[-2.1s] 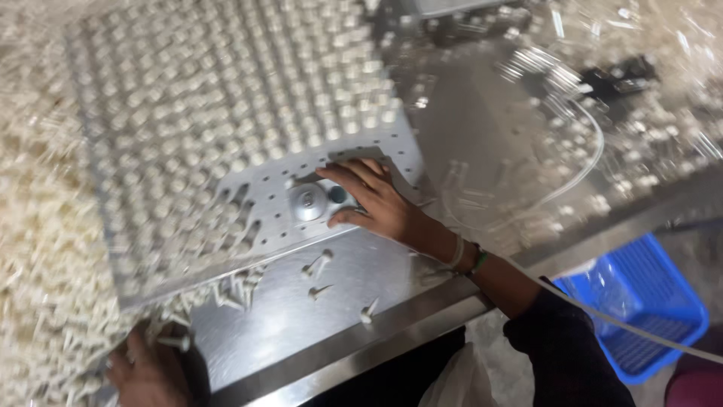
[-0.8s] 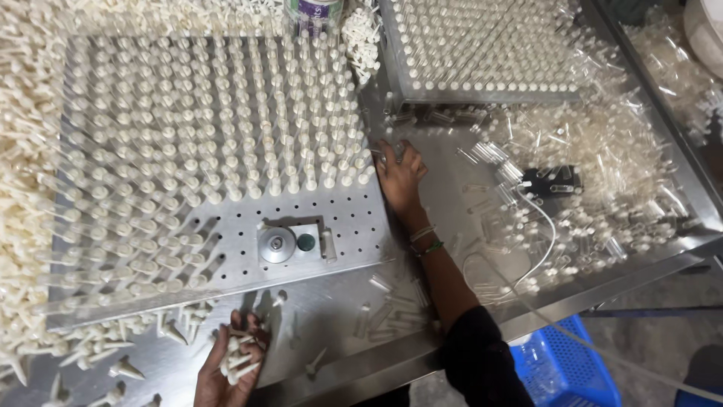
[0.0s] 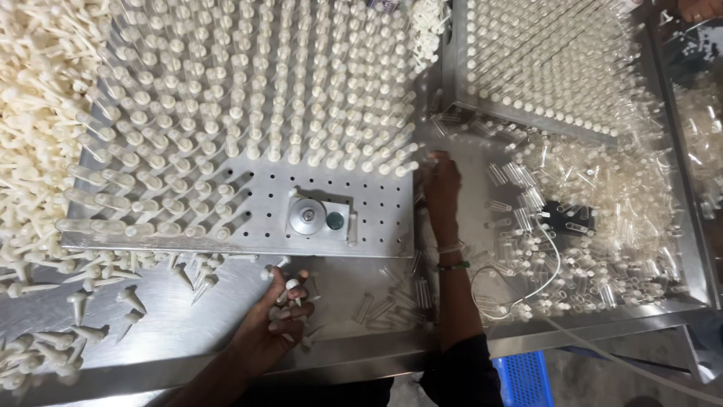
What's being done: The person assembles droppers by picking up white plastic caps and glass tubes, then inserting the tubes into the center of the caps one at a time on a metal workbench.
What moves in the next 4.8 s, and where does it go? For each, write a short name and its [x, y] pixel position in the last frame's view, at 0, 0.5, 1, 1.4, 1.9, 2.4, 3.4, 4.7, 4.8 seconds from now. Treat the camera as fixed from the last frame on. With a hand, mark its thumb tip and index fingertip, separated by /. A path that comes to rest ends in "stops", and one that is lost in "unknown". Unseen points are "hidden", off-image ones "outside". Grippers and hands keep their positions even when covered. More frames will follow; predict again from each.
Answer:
handful of white plastic caps: [288, 303] [286, 296] [281, 264] [292, 269] [287, 269] [261, 282] [279, 287] [282, 279] [276, 276]
small bunch of glass tubes: [429, 161] [339, 165] [311, 161] stops
clear glass tube: hidden hidden [345, 206] [331, 207] [306, 246] [253, 182] hidden hidden hidden
clear glass tube: hidden hidden hidden hidden hidden hidden [358, 181] [308, 238] [311, 203]
white plastic cap: hidden hidden hidden [305, 262] [301, 257] [241, 181] hidden hidden hidden
white plastic cap: hidden hidden hidden hidden hidden hidden hidden [300, 251] [302, 201]
left hand: [272, 269]/[301, 278] [294, 278]/[310, 277] [297, 266]/[302, 262] [299, 275]/[300, 261] [298, 274]/[302, 257] [275, 279]/[272, 265] [284, 286]/[293, 276] [290, 271]/[301, 269] [282, 265]/[296, 265]
right hand: [424, 168]/[432, 156] [357, 191]/[363, 165] [352, 212]/[351, 200] [334, 223]/[331, 200] [326, 258]/[309, 249] [268, 189]/[256, 179] [358, 190]/[355, 169] [321, 250]/[312, 239] [320, 212]/[316, 205]

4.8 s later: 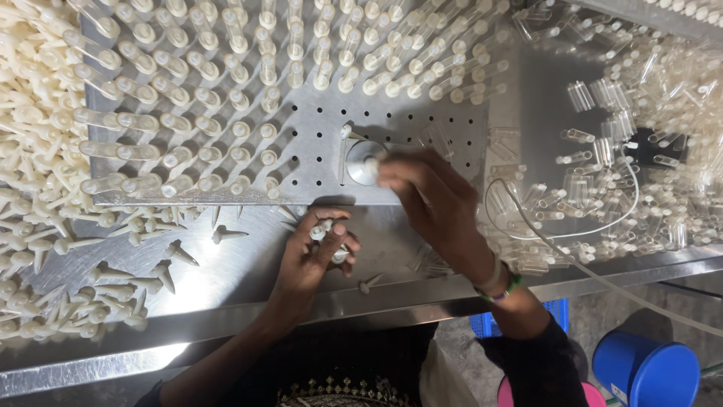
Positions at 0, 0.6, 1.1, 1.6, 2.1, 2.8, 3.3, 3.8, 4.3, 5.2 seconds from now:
handful of white plastic caps: [329, 240] [335, 246] [337, 237] [329, 239] [323, 240] [327, 243] [337, 250] [349, 243] [338, 241] [335, 232]
clear glass tube: [382, 170] [289, 100] stops
clear glass tube: hidden hidden [440, 130] [398, 170] [359, 229] [303, 147] [297, 139] [290, 131] stops
clear glass tube: hidden hidden hidden hidden hidden hidden hidden [427, 133] [398, 168] [375, 200]
white plastic cap: [371, 167] [289, 105] stops
white plastic cap: hidden hidden hidden [349, 233] [350, 233] [297, 148] [295, 141] [292, 134] stops
white plastic cap: hidden hidden hidden hidden hidden hidden hidden hidden [359, 237] [357, 201]
left hand: [337, 231]/[349, 225] [359, 254]/[362, 236] [358, 243]/[367, 229] [353, 248]/[345, 236] [341, 244]/[349, 236] [341, 254]/[343, 231] [355, 256]/[362, 249] [356, 242]/[371, 223] [358, 251]/[356, 239] [345, 233]/[354, 234]
right hand: [388, 177]/[388, 171] [359, 129]/[334, 95] [445, 147]/[450, 127] [403, 191]/[398, 167] [375, 239]/[360, 233] [311, 164]/[298, 144] [326, 162]/[286, 135] [437, 151]/[435, 128] [404, 184]/[402, 167] [378, 211]/[370, 203]

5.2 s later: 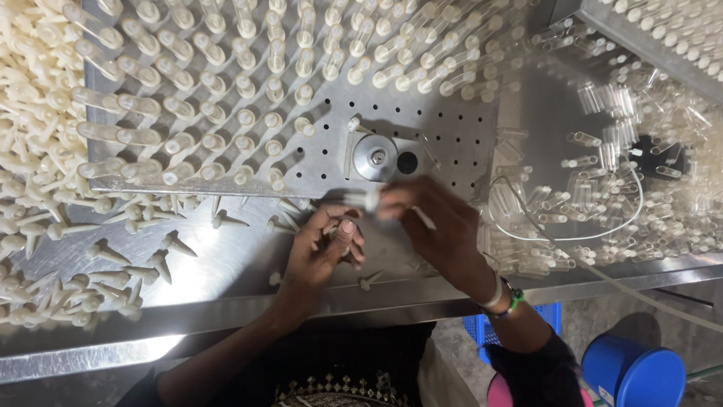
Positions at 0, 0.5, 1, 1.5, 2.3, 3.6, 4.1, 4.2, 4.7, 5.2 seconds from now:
handful of white plastic caps: [342, 230] [345, 234] [348, 244] [358, 227] hidden hidden hidden hidden hidden hidden
handful of white plastic caps: hidden hidden hidden hidden hidden hidden hidden hidden [65, 268] [332, 259]
small bunch of glass tubes: hidden hidden hidden hidden hidden hidden [492, 194] [487, 189] [505, 134] [477, 117]
clear glass tube: [384, 200] [306, 153] [300, 152] [300, 152] [300, 152] hidden hidden hidden hidden hidden
clear glass tube: [430, 153] [430, 153] [431, 144] [404, 170] [364, 217] hidden hidden hidden hidden hidden
white plastic cap: [366, 200] [305, 157] [301, 154] [301, 154] [301, 154] hidden hidden hidden hidden hidden
white plastic cap: hidden [345, 234] [349, 241] [359, 227] [348, 221] hidden hidden hidden hidden hidden
left hand: [352, 231]/[360, 233] [359, 238]/[359, 224] [355, 231]/[369, 229] [358, 239]/[353, 222] [329, 235]/[337, 224] [42, 136]/[48, 146] unknown
right hand: [387, 211]/[381, 203] [307, 172]/[305, 148] [434, 158]/[442, 143] [405, 182]/[408, 163] [379, 217]/[364, 208] [442, 187]/[481, 143] [475, 210]/[507, 181] [474, 197]/[516, 162] [492, 141]/[505, 129] [475, 135]/[478, 104]

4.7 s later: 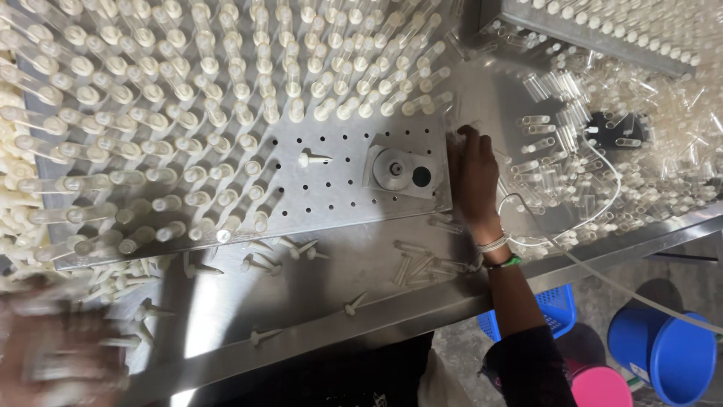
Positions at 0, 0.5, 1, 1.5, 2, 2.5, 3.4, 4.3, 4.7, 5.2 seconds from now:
handful of white plastic caps: [62, 362] [319, 293] [320, 301] [323, 294] [343, 279] [336, 286] [326, 286] [327, 298] [333, 293] [333, 269]
small bunch of glass tubes: [461, 136] [424, 131] [407, 145] stops
clear glass tube: hidden hidden hidden [424, 203] [417, 185] [356, 259] [339, 209] hidden hidden hidden
clear glass tube: hidden hidden hidden hidden hidden hidden hidden hidden [437, 131] [415, 182]
white plastic cap: hidden hidden hidden [322, 260] [354, 267] [347, 265] [350, 207] hidden hidden hidden
left hand: [46, 332]/[98, 295] [330, 274]/[343, 263] [335, 272]/[340, 284] [328, 274]/[344, 288] [348, 282]/[362, 243] [335, 296]/[354, 265] [331, 262]/[346, 278] [333, 266]/[350, 269] [342, 264]/[358, 264] [356, 273]/[345, 256]
right hand: [451, 145]/[461, 130] [428, 147]/[423, 119] [346, 193]/[313, 168] [407, 203]/[411, 190] [420, 195]/[419, 179] [372, 273]/[360, 265] [370, 206]/[364, 198] [366, 148]/[341, 128] [437, 140]/[442, 119] [416, 193]/[415, 176]

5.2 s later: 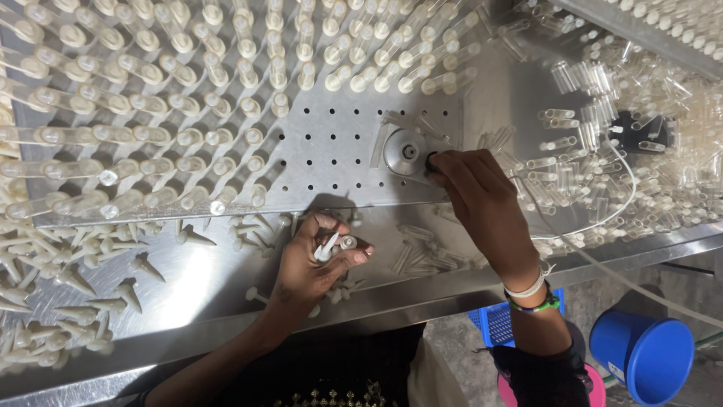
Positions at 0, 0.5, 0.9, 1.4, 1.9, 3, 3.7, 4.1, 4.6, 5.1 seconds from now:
handful of white plastic caps: [334, 248] [325, 246] [322, 244] [317, 250] [309, 241] [329, 277] [339, 260] [343, 257] [340, 259] [337, 262]
clear glass tube: [434, 165] [393, 228] [365, 244] [362, 239] [343, 208] [282, 137] stops
clear glass tube: hidden hidden hidden hidden hidden [417, 116] [438, 167] [431, 181] [389, 235] [380, 245]
white plastic cap: [348, 242] [354, 246] [355, 246] [351, 242] [356, 208] [283, 138] stops
left hand: [358, 254]/[348, 235] [349, 252]/[351, 241] [350, 250]/[354, 249] [342, 253]/[351, 243] [321, 226]/[336, 225] [338, 239]/[359, 248] [357, 251]/[369, 245] [357, 251]/[370, 258] [358, 255]/[366, 265] [354, 255]/[360, 262]
right hand: [434, 176]/[435, 158] [397, 232]/[397, 215] [388, 257]/[372, 250] [378, 249]/[368, 247] [384, 213]/[374, 211] [418, 116]/[416, 107] [447, 179]/[449, 165] [427, 188]/[432, 173] [384, 240]/[389, 224] [371, 251]/[372, 235]

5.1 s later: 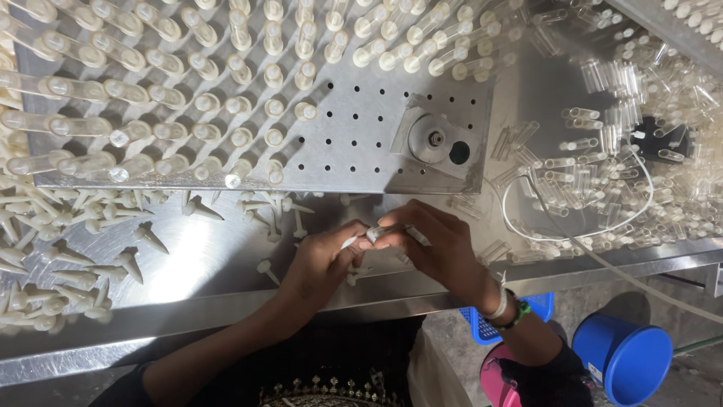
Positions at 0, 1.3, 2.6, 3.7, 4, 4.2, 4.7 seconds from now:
handful of white plastic caps: [349, 244] [353, 255] [346, 239] [302, 251] hidden hidden hidden
clear glass tube: [395, 231] [303, 134] [303, 134] [303, 134] [303, 134] [303, 134] hidden
clear glass tube: hidden [466, 204] [469, 156] [375, 213] [338, 175] [303, 164] hidden
white plastic cap: [373, 234] [305, 136] [305, 136] [305, 136] [305, 136] [305, 136] hidden
white plastic cap: hidden hidden [369, 229] [364, 223] [334, 176] [298, 168] hidden
left hand: [368, 239]/[371, 246] [372, 245]/[378, 236] [370, 241]/[365, 218] [331, 241]/[339, 223] outside outside [69, 108]/outside
right hand: [386, 235]/[389, 220] [471, 218]/[467, 201] [472, 166]/[478, 149] [393, 220]/[390, 214] [361, 206]/[342, 178] [329, 199]/[307, 177] [429, 177]/[424, 150]

